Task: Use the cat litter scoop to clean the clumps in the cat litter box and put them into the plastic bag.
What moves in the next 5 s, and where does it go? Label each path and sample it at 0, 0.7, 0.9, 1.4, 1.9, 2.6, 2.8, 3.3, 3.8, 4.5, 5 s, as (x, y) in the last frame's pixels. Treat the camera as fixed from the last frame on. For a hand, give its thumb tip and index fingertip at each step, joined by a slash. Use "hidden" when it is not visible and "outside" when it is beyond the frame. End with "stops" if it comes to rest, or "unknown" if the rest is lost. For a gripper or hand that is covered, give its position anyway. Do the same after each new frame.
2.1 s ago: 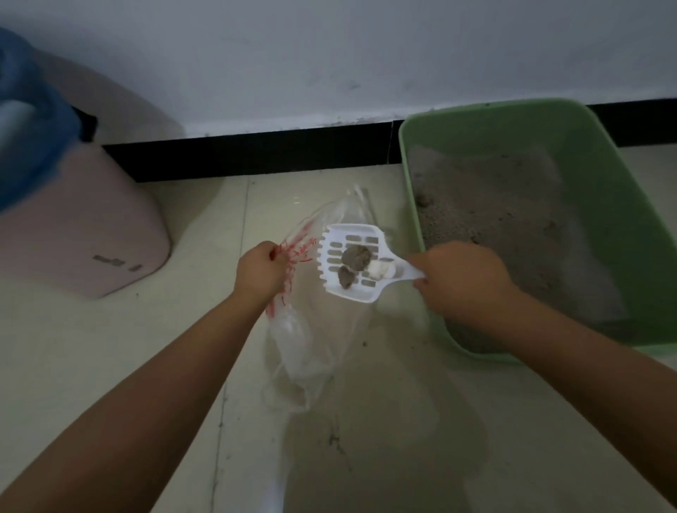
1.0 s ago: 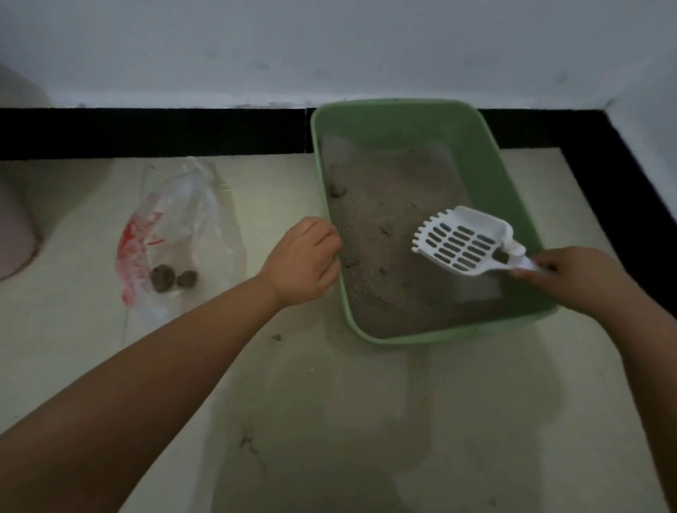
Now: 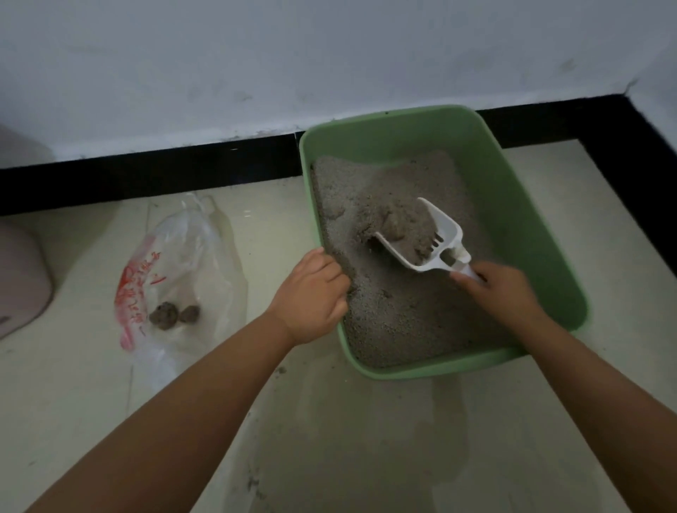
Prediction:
white slotted litter scoop: (429, 245) (438, 244) (427, 242) (309, 246) (190, 296) (150, 257) (253, 201) (453, 282) (391, 253) (375, 220) (422, 219)
clear plastic bag with red print: (180, 288) (180, 288) (180, 288) (180, 288) (174, 315) (166, 310) (149, 287) stops
crumbly batch of litter clumps: (396, 224) (425, 234) (415, 233) (303, 239) (201, 293) (158, 309) stops
small litter clump bits: hidden hidden hidden hidden hidden hidden hidden hidden hidden (347, 202) (413, 220)
left hand: (341, 287)/(332, 291) (345, 290)/(334, 297) (325, 287)/(322, 275) (148, 312)/(104, 275) (101, 300)/(104, 292) (61, 326)/(47, 290) (150, 298)/(153, 274) (333, 271)/(329, 273) (344, 277)/(336, 284) (343, 278)/(334, 287) (344, 277)/(333, 290)
right hand: (452, 272)/(467, 289) (462, 280)/(472, 293) (456, 278)/(474, 296) (347, 273)/(372, 291) (227, 301)/(235, 301) (223, 275)/(225, 272) (290, 242)/(308, 245) (482, 308)/(508, 325) (404, 270)/(417, 280) (385, 244)/(393, 252) (446, 256)/(466, 278)

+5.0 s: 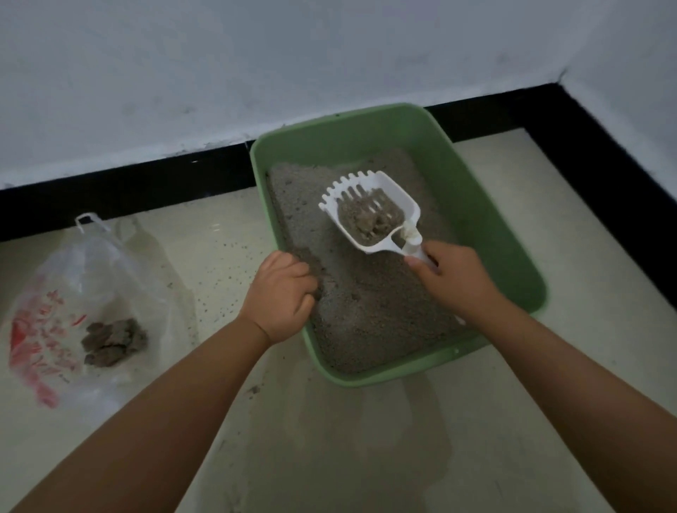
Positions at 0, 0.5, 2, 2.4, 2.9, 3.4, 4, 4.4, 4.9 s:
white slotted litter scoop: (379, 218) (378, 241) (83, 327) (203, 252) (449, 265) (453, 269) (425, 243) (458, 224) (408, 222)
clear plastic bag with red print: (97, 323) (97, 323) (111, 342) (93, 328) stops
small litter clump bits: (369, 220) (358, 250) (99, 391) stops
lumpy gray litter clump: hidden hidden hidden hidden hidden hidden (413, 218) (443, 205) (384, 220)
left hand: (306, 285)/(298, 299) (309, 303)/(303, 319) outside (105, 319)/(117, 293) (314, 296)/(308, 309) (311, 294)/(302, 307) stops
right hand: (407, 252)/(427, 272) (405, 276)/(419, 294) (170, 337)/(154, 320) (249, 294)/(251, 293) (470, 298)/(492, 322) (470, 289)/(479, 289) (427, 260)/(436, 270) (479, 254)/(491, 264) (432, 262)/(449, 273)

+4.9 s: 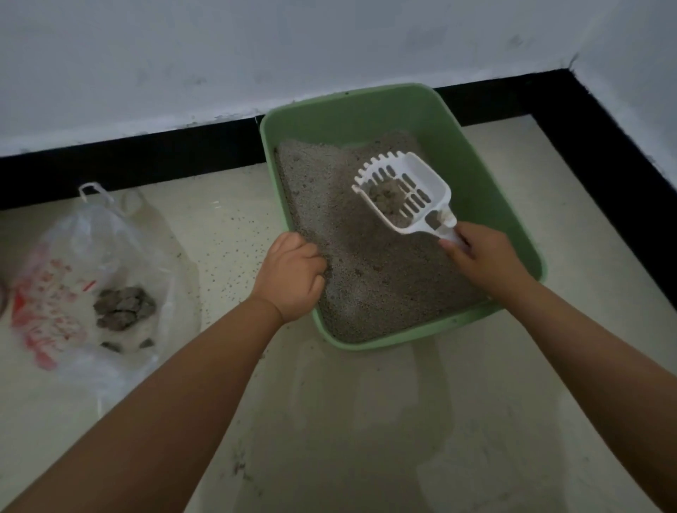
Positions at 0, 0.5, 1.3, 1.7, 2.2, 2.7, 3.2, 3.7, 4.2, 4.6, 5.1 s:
white slotted litter scoop: (413, 199) (411, 213) (239, 211) (111, 274) (114, 262) (347, 194) (436, 284) (382, 269) (343, 219) (381, 196) (393, 203)
clear plastic bag with red print: (104, 296) (104, 296) (104, 296) (132, 304) (120, 305) (91, 301) stops
lumpy gray litter clump: (389, 197) (398, 208) (226, 216) (108, 285) (123, 355) stops
rounded gray litter clump: hidden hidden hidden hidden hidden hidden hidden hidden (324, 199) (367, 185) (383, 196)
left hand: (317, 267)/(307, 279) (315, 271)/(306, 284) (101, 293)/(55, 245) (18, 321)/(12, 302) (1, 332)/outside (229, 278)/(236, 269) (317, 282)/(311, 291) stops
right hand: (434, 237)/(450, 249) (444, 249)/(451, 258) (284, 248)/(299, 250) (176, 297)/(169, 284) (182, 288)/(170, 270) (365, 223)/(378, 238) (458, 289)/(500, 296) (389, 280)/(420, 285) (363, 239)/(380, 251) (403, 221)/(419, 241) (413, 230)/(426, 249)

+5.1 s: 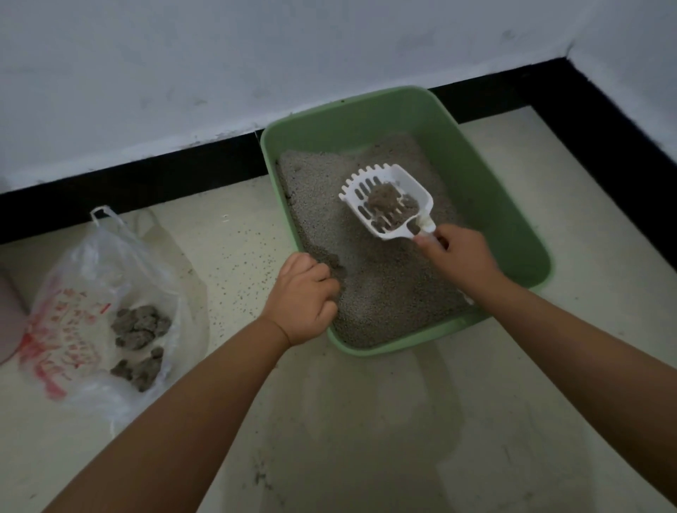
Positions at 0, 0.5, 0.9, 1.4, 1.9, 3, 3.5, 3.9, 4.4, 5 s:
white slotted litter scoop: (395, 206) (412, 217) (428, 219) (275, 235) (130, 310) (437, 220) (471, 259) (439, 258) (407, 248) (387, 231)
clear plastic bag with red print: (111, 323) (111, 323) (111, 323) (111, 323) (139, 329) (108, 321) stops
rounded gray litter clump: (385, 200) (399, 217) (412, 219) (275, 235) (159, 313) (155, 340) stops
left hand: (329, 291)/(319, 299) (330, 294)/(320, 303) (331, 300)/(320, 308) (172, 288)/(157, 264) (31, 364)/(24, 352) (316, 259)/(304, 253) (319, 262)/(315, 277) stops
right hand: (416, 232)/(431, 250) (434, 243)/(453, 262) (449, 246)/(468, 268) (312, 257)/(336, 271) (194, 307)/(188, 299) (452, 239)/(477, 240) (492, 267)/(527, 274) (455, 269)/(475, 276) (419, 253)/(423, 260) (391, 238)/(397, 247)

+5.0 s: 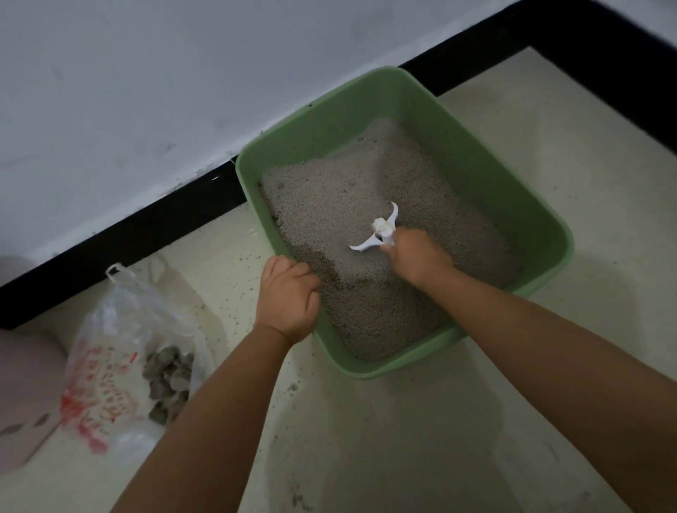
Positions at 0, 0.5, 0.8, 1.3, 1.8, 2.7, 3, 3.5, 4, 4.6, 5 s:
white slotted litter scoop: (380, 232) (383, 198) (396, 194) (382, 202) (409, 212) (354, 177) (348, 177) (365, 175) (392, 195) (300, 262) (132, 357)
clear plastic bag with red print: (135, 368) (135, 368) (135, 368) (135, 368) (135, 368) (135, 368) (135, 368) (135, 368) (135, 368) (135, 368) (157, 372)
large gray litter clump: hidden hidden hidden hidden hidden (318, 151) (319, 150) (347, 154) (371, 177) (275, 246) (118, 335)
left hand: (310, 286)/(308, 300) (308, 286)/(307, 303) (304, 287)/(309, 297) (309, 292)/(312, 303) (312, 296)/(313, 306) (300, 267)/(303, 279) (301, 268)/(302, 279) (301, 271)/(299, 289) (323, 324)/(319, 341) (191, 342)/(174, 319) (68, 421)/(43, 426)
right hand: (384, 239)/(395, 246) (402, 228)/(413, 228) (420, 231)/(430, 233) (411, 237)/(422, 235) (432, 231)/(449, 238) (362, 182)/(368, 178) (350, 190)/(363, 194) (387, 203)/(400, 207) (414, 227)/(425, 227) (337, 283)/(348, 288) (169, 356)/(179, 344)

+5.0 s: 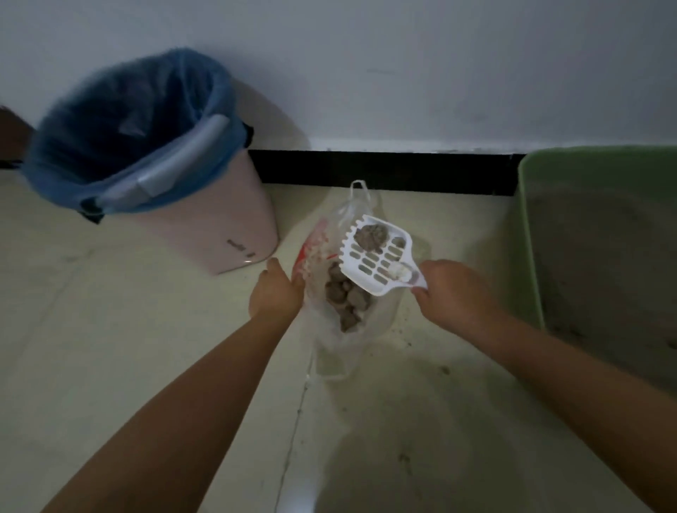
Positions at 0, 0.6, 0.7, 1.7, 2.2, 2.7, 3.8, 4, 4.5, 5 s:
white slotted litter scoop: (381, 259) (366, 251) (392, 242) outside (606, 327) (596, 286) (656, 264) (676, 274) outside outside
clear plastic bag with red print: (344, 280) (332, 283) (335, 285) (425, 264) stops
large gray litter clump: (370, 237) (329, 274) (329, 274) hidden hidden hidden hidden hidden hidden hidden
left hand: (296, 271)/(273, 263) (281, 264)/(279, 257) (300, 259)/(296, 247) (554, 301)/(537, 311) (555, 301)/(539, 311) (555, 300)/(538, 311) (559, 306)/(535, 316) (556, 304)/(535, 316) (552, 303)/(534, 309) (544, 276)/(528, 277)
right hand: (413, 278)/(415, 273) (400, 275)/(407, 285) (417, 275)/(428, 282) outside (595, 337)/(626, 359) (574, 293)/(606, 314) (659, 299)/(665, 317) outside outside outside

